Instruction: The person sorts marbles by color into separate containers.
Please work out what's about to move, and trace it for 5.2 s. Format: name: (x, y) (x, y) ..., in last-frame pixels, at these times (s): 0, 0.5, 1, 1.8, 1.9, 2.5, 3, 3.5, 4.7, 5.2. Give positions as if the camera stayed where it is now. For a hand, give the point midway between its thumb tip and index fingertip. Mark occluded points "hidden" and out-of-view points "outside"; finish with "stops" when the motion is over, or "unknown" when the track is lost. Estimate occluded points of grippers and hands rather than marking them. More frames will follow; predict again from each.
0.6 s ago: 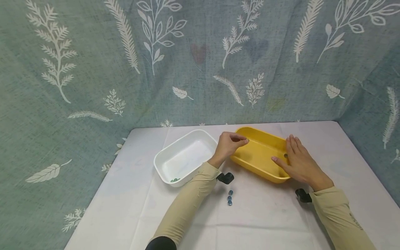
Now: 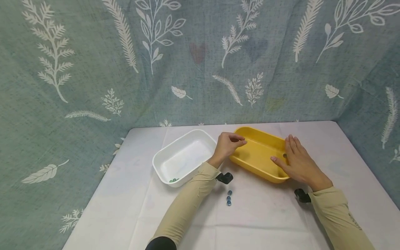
blue glass marble: (246, 141) (241, 154) (241, 154) (241, 154) hidden hidden hidden hidden hidden hidden
blue glass marble: (221, 175) (221, 175) (221, 175) (221, 175) (221, 175) (221, 175) (221, 174) (222, 174) (227, 161) (230, 153)
left hand: (238, 141) (234, 138) (223, 142) (216, 162) (216, 164) (214, 173) (215, 174) (215, 175) (221, 161) (223, 154)

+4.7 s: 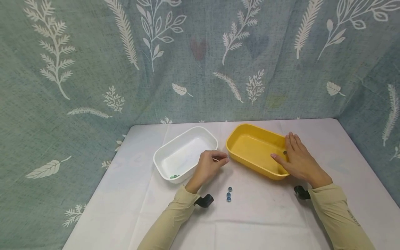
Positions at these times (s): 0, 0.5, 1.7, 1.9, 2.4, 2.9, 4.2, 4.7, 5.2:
blue glass marble: (227, 158) (230, 150) (237, 138) (240, 136) (241, 136) (241, 135) (237, 152) stops
left hand: (221, 158) (223, 150) (230, 138) (233, 137) (233, 136) (233, 136) (224, 141) (220, 156) (219, 171)

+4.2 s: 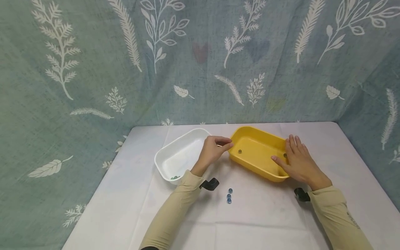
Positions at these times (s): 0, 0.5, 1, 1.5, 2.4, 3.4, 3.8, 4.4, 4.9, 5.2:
blue glass marble: (230, 191) (230, 191) (230, 191) (230, 191) (231, 191) (231, 189) (229, 181) (229, 163) (230, 154) (231, 146)
left hand: (225, 143) (220, 157) (220, 173) (222, 181) (225, 189) (224, 187) (222, 181) (221, 164) (223, 153) (224, 146)

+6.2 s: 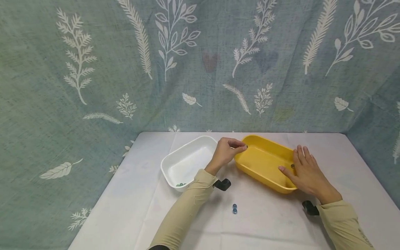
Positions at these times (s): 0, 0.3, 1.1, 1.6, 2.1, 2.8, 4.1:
blue glass marble: (247, 147) (248, 147) (243, 162) (243, 162) (243, 162) (243, 162) hidden
left hand: (238, 147) (239, 147) (238, 147) (233, 148) (226, 159) (223, 186) (226, 205)

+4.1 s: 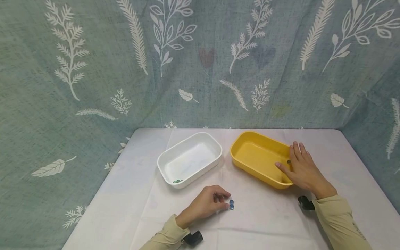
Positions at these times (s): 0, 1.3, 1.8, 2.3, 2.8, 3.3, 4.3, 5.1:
blue glass marble: (231, 202) (229, 196) (226, 179) (228, 166) (229, 156) (233, 150) (245, 141) (248, 141)
left hand: (222, 201) (221, 195) (219, 180) (220, 167) (222, 157) (226, 150) (238, 142) (240, 142)

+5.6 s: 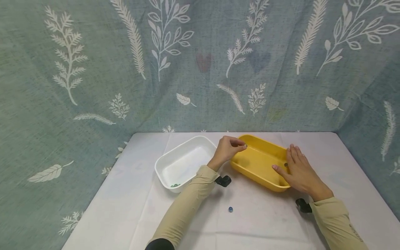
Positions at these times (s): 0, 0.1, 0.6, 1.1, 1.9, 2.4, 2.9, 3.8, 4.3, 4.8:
blue glass marble: (245, 145) (245, 145) (283, 184) stops
left hand: (238, 146) (237, 146) (235, 145) (232, 144) (223, 154) (218, 167) (219, 180) (222, 196) (222, 202) (223, 205)

